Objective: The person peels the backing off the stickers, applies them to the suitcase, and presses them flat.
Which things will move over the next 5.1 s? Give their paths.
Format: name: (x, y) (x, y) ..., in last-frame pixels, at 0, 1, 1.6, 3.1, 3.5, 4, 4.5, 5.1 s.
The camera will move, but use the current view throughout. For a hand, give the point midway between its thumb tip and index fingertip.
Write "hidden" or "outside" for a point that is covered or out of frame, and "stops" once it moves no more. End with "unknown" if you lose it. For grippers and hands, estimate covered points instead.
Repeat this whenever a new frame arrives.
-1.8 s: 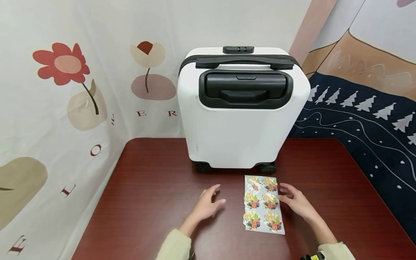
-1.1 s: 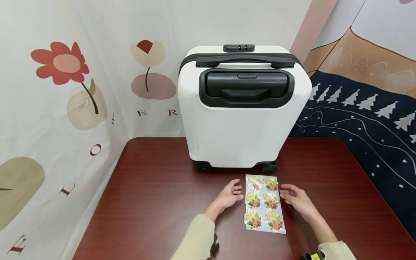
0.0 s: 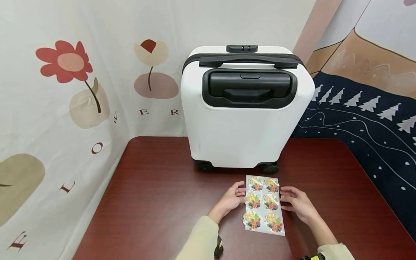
white sticker backing sheet: (264, 204) (262, 204) (251, 197) (235, 188) (233, 187) (235, 189) stops
colorful fruit sticker: (256, 184) (255, 184) (243, 177) (226, 171) (227, 171) (231, 174) stops
colorful fruit sticker: (272, 186) (272, 185) (262, 177) (246, 169) (245, 168) (249, 174) hidden hidden
left hand: (240, 191) (238, 190) (228, 182) (211, 172) (212, 172) (217, 175) stops
right hand: (276, 193) (275, 196) (265, 190) (249, 180) (253, 172) (239, 170) (233, 171) (232, 171)

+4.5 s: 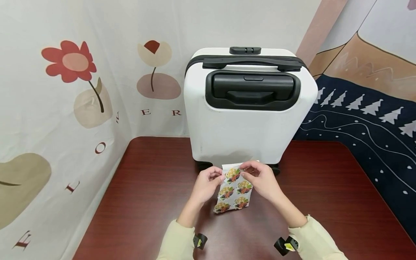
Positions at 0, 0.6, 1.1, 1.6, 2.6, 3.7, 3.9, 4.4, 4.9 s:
white sticker backing sheet: (236, 189) (237, 191) (237, 191) (237, 191) (233, 198) (237, 207) stops
colorful fruit sticker: (233, 175) (234, 176) (235, 177) (235, 178) (239, 179) (237, 179) (236, 178) (234, 177) (230, 165)
colorful fruit sticker: hidden hidden hidden hidden (240, 176) (244, 186) stops
left hand: (219, 176) (219, 177) (220, 177) (219, 177) (210, 181) (219, 178) (221, 178) (218, 176) (214, 164)
right hand: (235, 172) (234, 172) (235, 175) (236, 176) (240, 180) (238, 177) (237, 176) (234, 173) (231, 161)

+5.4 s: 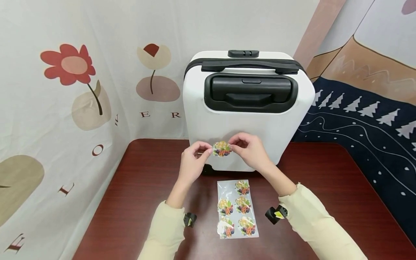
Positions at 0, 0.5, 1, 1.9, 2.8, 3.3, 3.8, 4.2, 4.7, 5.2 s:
colorful fruit sticker: (222, 149) (215, 136) (211, 128) (209, 124) stops
left hand: (206, 149) (199, 136) (195, 128) (193, 123) (194, 121) (190, 118) (193, 126) stops
right hand: (223, 146) (217, 134) (214, 127) (211, 122) (212, 119) (214, 119) (213, 119) (201, 121) (203, 135) (203, 123)

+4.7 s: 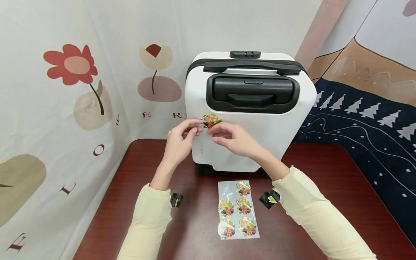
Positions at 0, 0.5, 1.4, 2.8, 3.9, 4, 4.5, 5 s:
right hand: (205, 135) (205, 123) (211, 123) (220, 141) (240, 174) (241, 177) (247, 188) (248, 191)

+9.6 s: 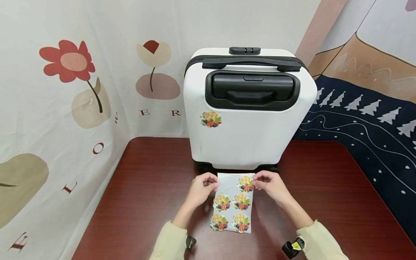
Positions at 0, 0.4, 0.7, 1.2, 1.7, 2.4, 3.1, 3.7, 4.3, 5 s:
colorful fruit sticker: (246, 184) (245, 184) (245, 183) (245, 182) (243, 181) (236, 179) (236, 177) (233, 164) (233, 149) (233, 134)
left hand: (213, 184) (211, 182) (210, 182) (207, 182) (208, 180) (222, 179) (221, 176) (218, 163) (217, 149) (217, 134)
right hand: (247, 182) (246, 182) (247, 182) (247, 183) (246, 182) (238, 179) (237, 175) (235, 163) (236, 150) (237, 136)

